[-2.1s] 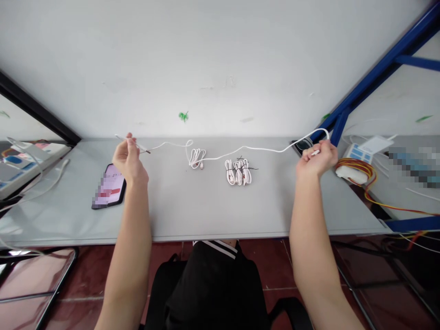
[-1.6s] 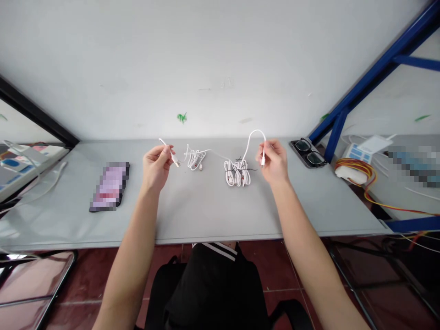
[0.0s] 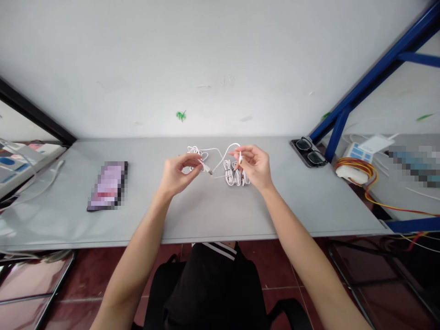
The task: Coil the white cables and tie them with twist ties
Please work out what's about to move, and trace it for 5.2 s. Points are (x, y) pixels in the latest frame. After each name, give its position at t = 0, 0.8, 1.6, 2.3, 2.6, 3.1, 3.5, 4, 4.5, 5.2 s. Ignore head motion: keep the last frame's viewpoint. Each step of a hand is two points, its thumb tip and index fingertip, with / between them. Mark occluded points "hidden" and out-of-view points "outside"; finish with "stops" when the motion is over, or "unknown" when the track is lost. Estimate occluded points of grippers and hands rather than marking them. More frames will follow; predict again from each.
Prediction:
white USB cable: (220, 158) (218, 161) (218, 160) (219, 160) (222, 151) (219, 155) (218, 155) (220, 157) (222, 153) (229, 149)
left hand: (203, 166)/(202, 161) (205, 161)/(206, 166) (205, 161)/(207, 166) (206, 162)/(206, 160) (173, 147)/(180, 149) (175, 147)/(171, 135) (177, 146)/(181, 146) (203, 167)/(195, 160) (196, 156)/(195, 161) (204, 161)/(204, 166)
right hand: (236, 156)/(235, 153) (233, 156)/(235, 162) (234, 155)/(235, 162) (237, 154)/(237, 155) (265, 144)/(254, 143) (260, 142)/(254, 137) (239, 154)/(240, 163) (251, 149)/(260, 161) (238, 157)/(240, 150) (240, 149)/(240, 157)

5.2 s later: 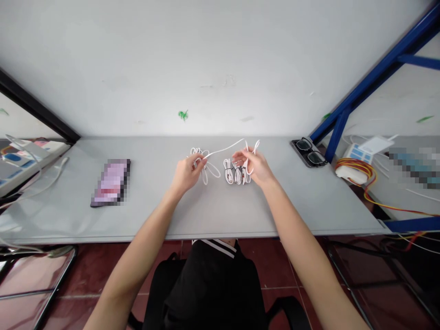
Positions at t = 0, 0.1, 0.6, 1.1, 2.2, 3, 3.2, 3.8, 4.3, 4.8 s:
white USB cable: (230, 148) (231, 148) (233, 168) (221, 159) (233, 159) (233, 151) (238, 160) (243, 166) (225, 160) (221, 160)
left hand: (206, 160)/(205, 164) (207, 161)/(207, 166) (209, 160)/(210, 157) (190, 147)/(193, 155) (209, 173)/(206, 171) (223, 185)/(217, 193) (221, 185)/(220, 186) (218, 181)/(212, 191) (211, 162)/(211, 160) (217, 167)/(213, 146)
right hand: (241, 148)/(241, 156) (243, 148)/(243, 156) (240, 145)/(246, 145) (245, 144)/(246, 149) (241, 147)/(238, 152) (242, 146)/(236, 147) (247, 141)/(246, 148) (261, 135)/(262, 146) (225, 160)/(223, 161) (220, 160)/(222, 169)

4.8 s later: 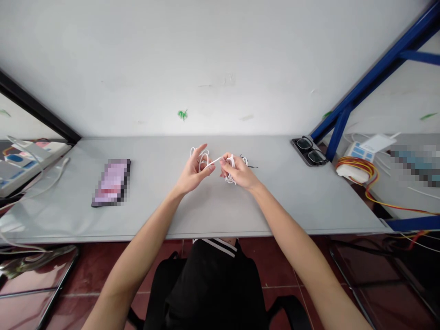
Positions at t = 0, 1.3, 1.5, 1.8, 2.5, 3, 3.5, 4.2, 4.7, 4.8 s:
white USB cable: (220, 159) (222, 167) (226, 168) (226, 168) (217, 163) (214, 162) (214, 162) (216, 159) (212, 157) (211, 157)
left hand: (216, 166)/(212, 146) (220, 162)/(215, 176) (222, 164)/(218, 174) (222, 164)/(221, 170) (219, 170)/(221, 171) (218, 167)/(208, 173) stops
right hand: (220, 160)/(222, 169) (214, 163)/(216, 163) (219, 159)/(220, 163) (225, 155)/(220, 159) (212, 160)/(215, 157) (236, 143)/(234, 144) (245, 159)/(243, 157) (242, 157)/(239, 157) (245, 160)/(243, 160) (245, 160)/(243, 160)

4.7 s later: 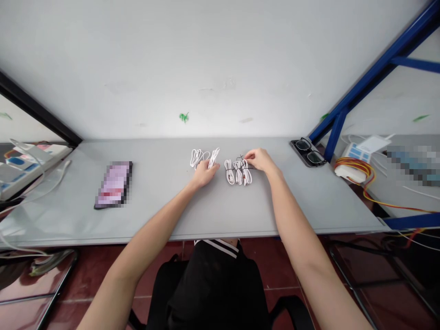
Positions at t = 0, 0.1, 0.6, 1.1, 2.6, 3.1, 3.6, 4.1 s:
black twist tie: hidden hidden hidden (241, 156) (243, 151) (226, 153) (218, 152) (218, 159)
left hand: (218, 166)/(212, 172) (218, 166)/(212, 172) (219, 166)/(212, 172) (218, 167)/(212, 172) (219, 166)/(213, 172) (218, 166)/(214, 169) (221, 163)/(217, 170) (218, 156)/(219, 169)
right hand: (246, 161)/(243, 162) (246, 161)/(243, 161) (246, 159)/(242, 160) (243, 158)/(245, 158) (247, 148)/(243, 148) (224, 152)/(224, 153) (218, 156)/(218, 156) (216, 156)/(224, 154)

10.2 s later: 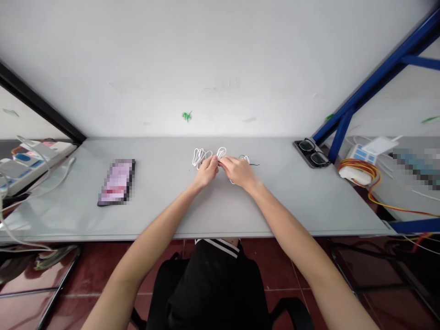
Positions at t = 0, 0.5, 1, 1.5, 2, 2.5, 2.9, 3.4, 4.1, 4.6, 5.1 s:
white USB cable: (220, 157) (222, 156) (222, 169) (222, 171) stops
white USB cable: (201, 156) (201, 156) (201, 156) (201, 156) (202, 157) (201, 156) (210, 152) (219, 155) (219, 156) (215, 157) (214, 157)
left hand: (219, 154)/(217, 166) (221, 159)/(220, 165) (222, 165)/(217, 176) (220, 165)/(217, 176) (206, 164)/(203, 156) (201, 162)/(201, 156) (216, 155)/(212, 146) (222, 157)/(221, 152) (223, 158)/(216, 160) (222, 162)/(219, 162) (220, 156)/(217, 160)
right hand: (222, 164)/(221, 169) (222, 159)/(225, 165) (240, 147)/(237, 155) (226, 156)/(226, 165) (228, 155)/(228, 165) (227, 157)/(227, 166) (221, 160)/(218, 159) (221, 158)/(221, 159) (224, 156)/(223, 156) (221, 158)/(221, 157) (219, 161)/(221, 161)

